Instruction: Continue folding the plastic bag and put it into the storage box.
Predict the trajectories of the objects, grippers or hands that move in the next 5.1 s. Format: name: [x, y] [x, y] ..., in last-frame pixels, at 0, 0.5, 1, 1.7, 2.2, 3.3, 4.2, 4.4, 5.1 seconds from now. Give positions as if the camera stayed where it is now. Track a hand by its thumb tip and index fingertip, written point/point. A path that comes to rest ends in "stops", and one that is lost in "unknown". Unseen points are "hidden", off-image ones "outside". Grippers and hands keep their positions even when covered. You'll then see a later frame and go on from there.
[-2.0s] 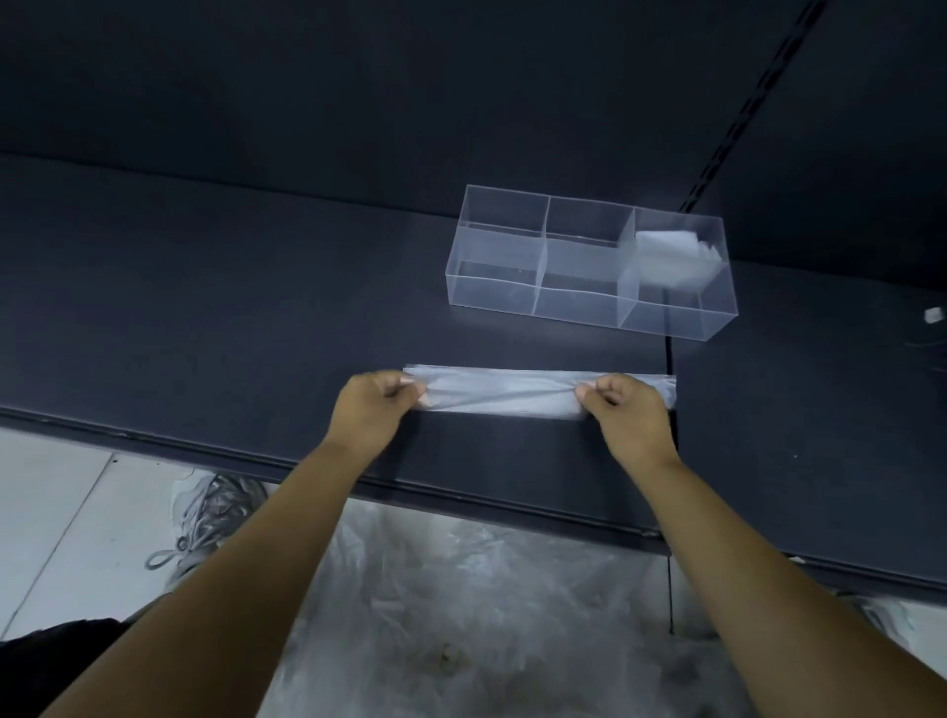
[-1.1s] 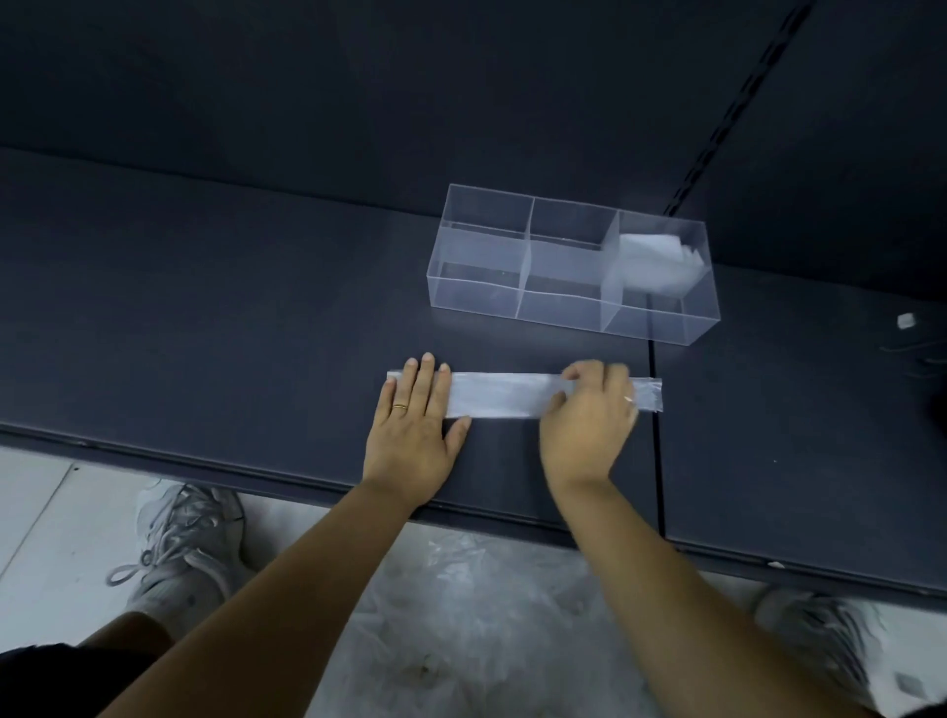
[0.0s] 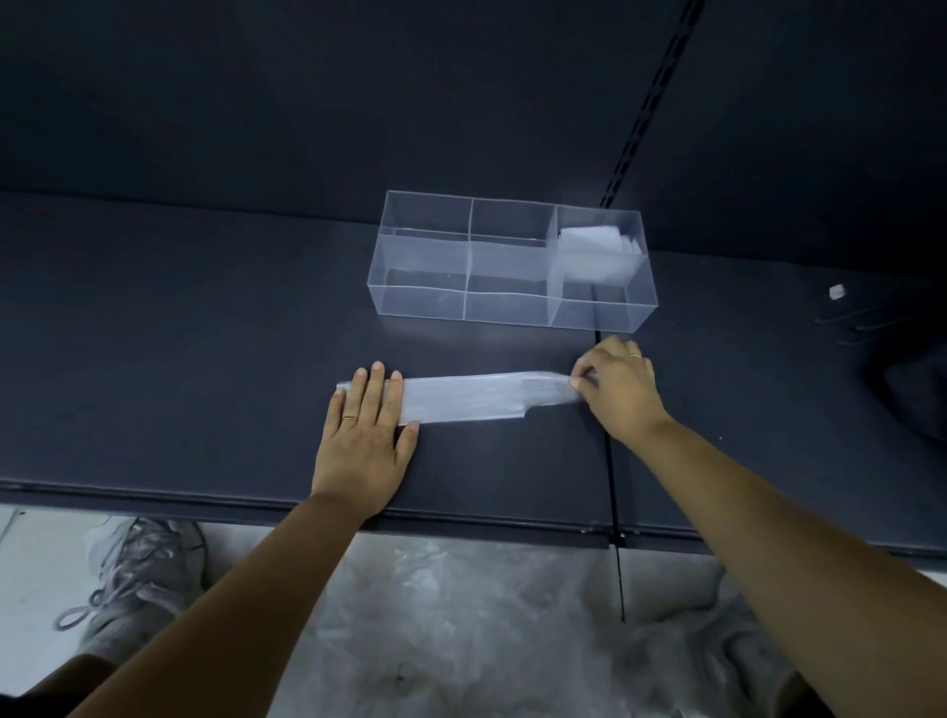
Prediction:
translucent plastic bag: [468, 397] [490, 434] [483, 463] [474, 445] [460, 435] [446, 416] [447, 418] [458, 413] [606, 232]
left hand: [410, 421]/[392, 367] [419, 428]/[409, 371] [553, 471]/[574, 460] [439, 399]/[445, 405] [529, 503]/[501, 435] [403, 395]/[400, 383] [473, 447]/[426, 377] [475, 422]/[434, 374] [527, 311]/[519, 282]
right hand: [578, 376]/[577, 380] [592, 465]/[583, 454] [574, 436]/[590, 465] [518, 467]/[524, 457] [515, 466]/[524, 455] [477, 423]/[484, 411] [466, 420]/[468, 421] [474, 415]/[485, 397] [624, 228]/[634, 235]

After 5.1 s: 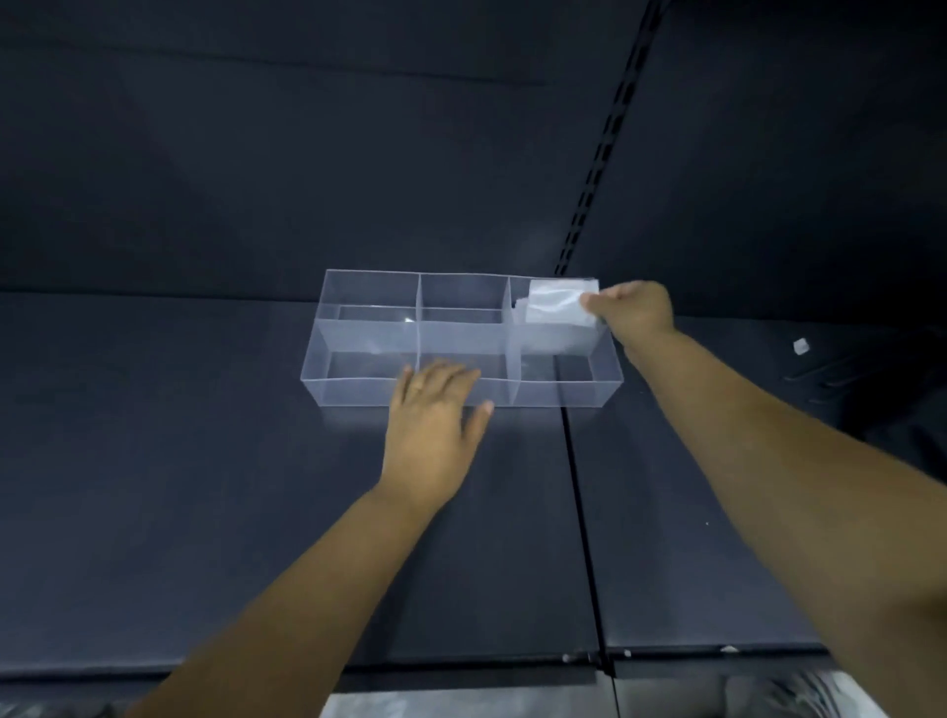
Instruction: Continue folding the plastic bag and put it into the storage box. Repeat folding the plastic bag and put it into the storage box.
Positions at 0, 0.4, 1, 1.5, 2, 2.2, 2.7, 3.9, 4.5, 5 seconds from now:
translucent plastic bag: [562, 302] [549, 316] [543, 348] hidden hidden hidden hidden hidden hidden hidden
translucent plastic bag: hidden hidden hidden outside [592, 570] [533, 438] [438, 464] [556, 594] [547, 567] [471, 583]
left hand: [482, 399]/[472, 364] [485, 428]/[468, 365] [360, 667]/[328, 571] [360, 623]/[343, 568] [540, 495]/[534, 483] [456, 389]/[454, 369] [420, 457]/[439, 453] [496, 569]/[487, 521] [375, 499]/[382, 520] [406, 466]/[410, 486]
right hand: [580, 297]/[591, 303] [579, 308]/[600, 296] outside/[467, 717] [526, 699]/outside [736, 373]/[820, 456] [932, 336]/[823, 345] [451, 529]/[476, 380] [535, 489]/[546, 509] [627, 410]/[619, 434] [489, 455]/[500, 471]

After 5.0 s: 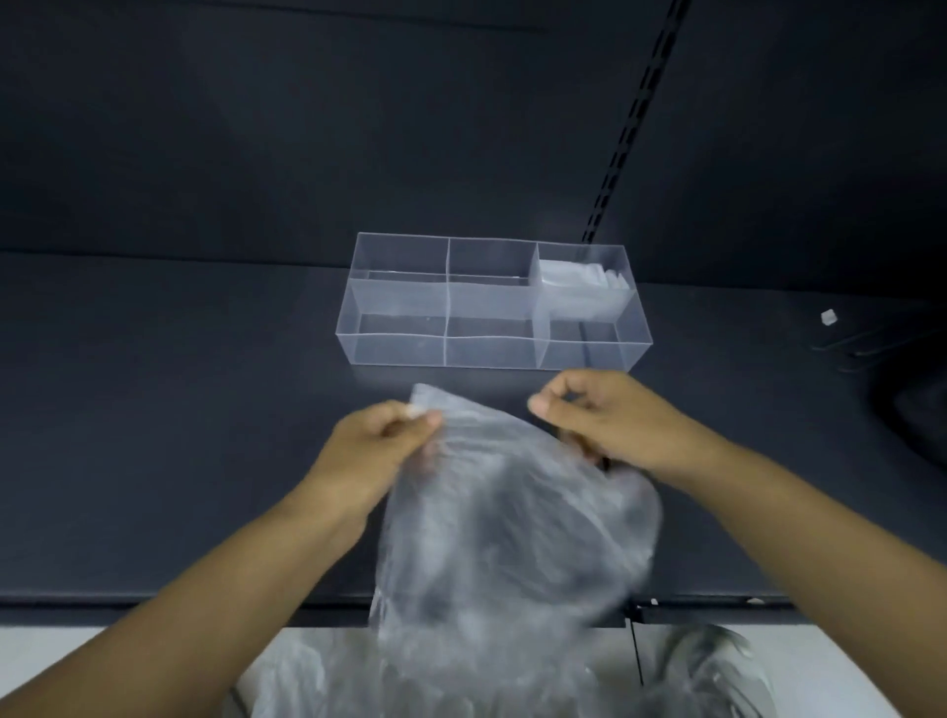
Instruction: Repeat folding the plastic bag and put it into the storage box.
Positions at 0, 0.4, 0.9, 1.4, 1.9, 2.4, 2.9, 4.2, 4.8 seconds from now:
translucent plastic bag: [506, 526] [420, 500] [439, 505] [434, 496] [434, 510] [454, 470] [462, 483] [464, 492] [441, 507]
left hand: [442, 413]/[445, 434] [354, 429]/[356, 457] [340, 424]/[351, 439] [322, 412]/[350, 432] [387, 592]/[391, 605] [329, 537]/[335, 560] [371, 603]/[351, 577] [394, 636]/[419, 584] [311, 521]/[335, 522]
right hand: [526, 401]/[535, 419] [540, 454]/[536, 425] [609, 428]/[619, 426] [618, 397]/[606, 420] [523, 570]/[515, 569] [661, 533]/[638, 492] [667, 515]/[670, 518] [438, 689]/[433, 576] [629, 512]/[619, 531]

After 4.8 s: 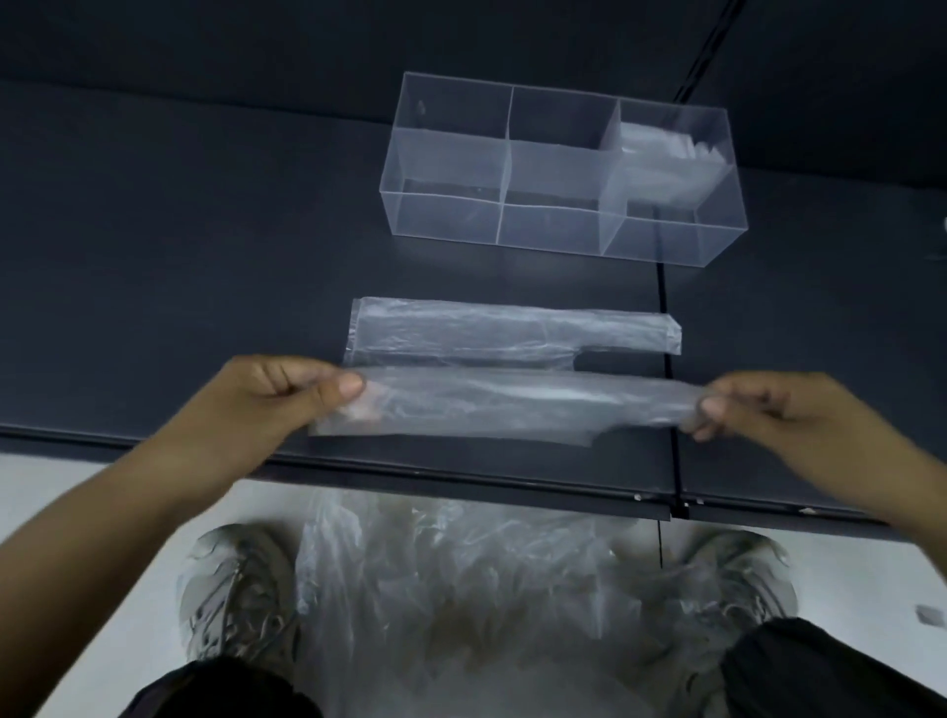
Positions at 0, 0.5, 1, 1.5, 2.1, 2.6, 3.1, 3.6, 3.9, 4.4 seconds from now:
translucent plastic bag: [496, 382] [486, 359] [496, 362] [545, 351] [508, 362] [514, 360] [513, 348] [504, 342] [518, 340] [524, 341]
left hand: [359, 380]/[383, 387] [368, 304]/[357, 295] [457, 402]/[430, 323] [438, 393]/[418, 330] [433, 396]/[396, 312] [485, 438]/[484, 350] [456, 401]/[475, 370] [372, 329]/[383, 336] [468, 372]/[459, 321] [477, 405]/[434, 326]
right hand: [703, 406]/[686, 426] [663, 312]/[676, 338] [603, 305]/[597, 267] [443, 384]/[452, 320] [606, 338]/[620, 289] [561, 420]/[569, 408] [528, 436]/[528, 370] [600, 331]/[598, 342] [607, 332]/[603, 333] [552, 373]/[561, 299]

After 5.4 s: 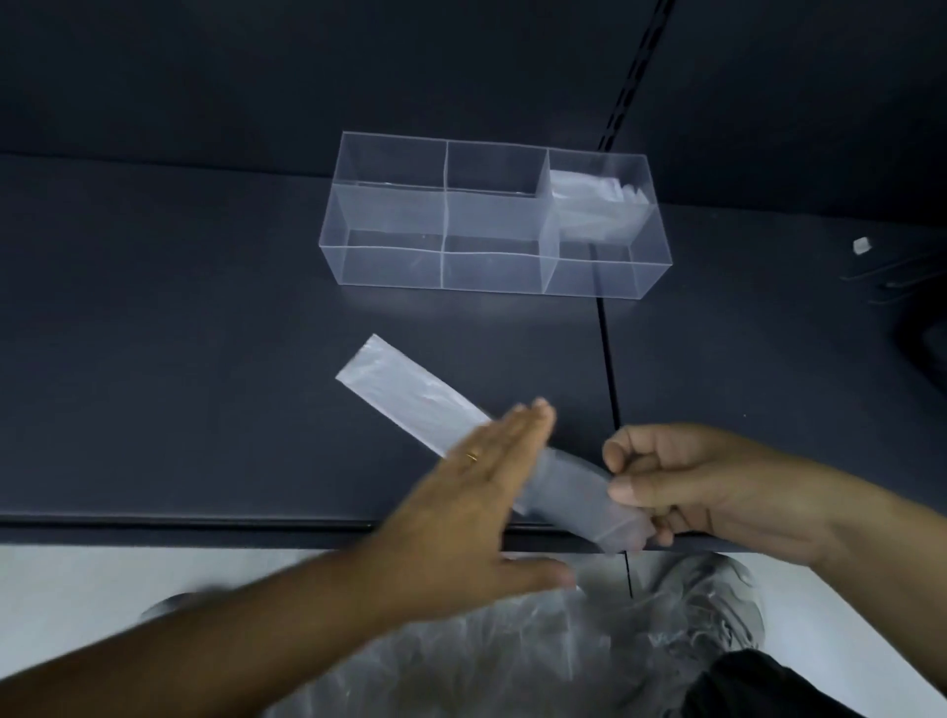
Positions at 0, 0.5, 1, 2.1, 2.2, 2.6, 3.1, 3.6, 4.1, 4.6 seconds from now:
translucent plastic bag: [476, 429] [459, 421] [463, 427] [439, 391] [440, 392] [450, 402] [444, 392] [453, 414] [476, 421] [589, 171]
left hand: [576, 567]/[554, 404] [455, 372]/[487, 370] [428, 379]/[428, 335] [414, 357]/[426, 358] [414, 358]/[418, 352] [451, 405]/[455, 361] [467, 426]/[418, 336] [492, 452]/[421, 361] [467, 435]/[470, 355] [450, 239]/[454, 249]
right hand: [602, 512]/[609, 484] [495, 462]/[489, 438] [502, 460]/[512, 443] [472, 408]/[464, 399] [470, 407]/[464, 402] [461, 406]/[462, 400] [462, 399]/[476, 405] [442, 423]/[458, 412] [475, 419]/[484, 399] [616, 168]/[620, 177]

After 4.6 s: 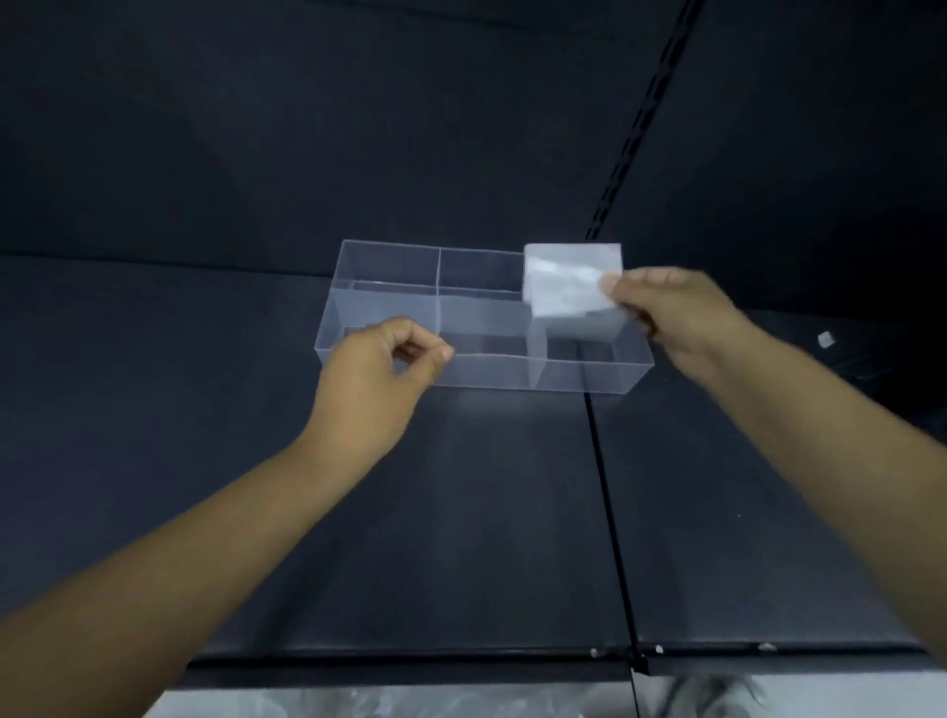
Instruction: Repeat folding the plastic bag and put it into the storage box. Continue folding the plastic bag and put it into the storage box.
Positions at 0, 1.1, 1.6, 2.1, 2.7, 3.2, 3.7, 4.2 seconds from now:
translucent plastic bag: hidden hidden [463, 664] [512, 535] [485, 526] [478, 538] [422, 562] [479, 558]
left hand: [443, 347]/[447, 357] [401, 571]/[384, 489] [361, 490]/[437, 509] [363, 502]/[374, 526] [317, 452]/[318, 468] [452, 534]/[466, 509] [302, 447]/[335, 474] [308, 466]/[317, 486]
right hand: [596, 281]/[601, 288] outside/[465, 697] [472, 596]/[508, 592] [585, 445]/[591, 440] [551, 499]/[554, 538] [544, 501]/[522, 526] [559, 521]/[531, 411] [556, 422]/[547, 432]

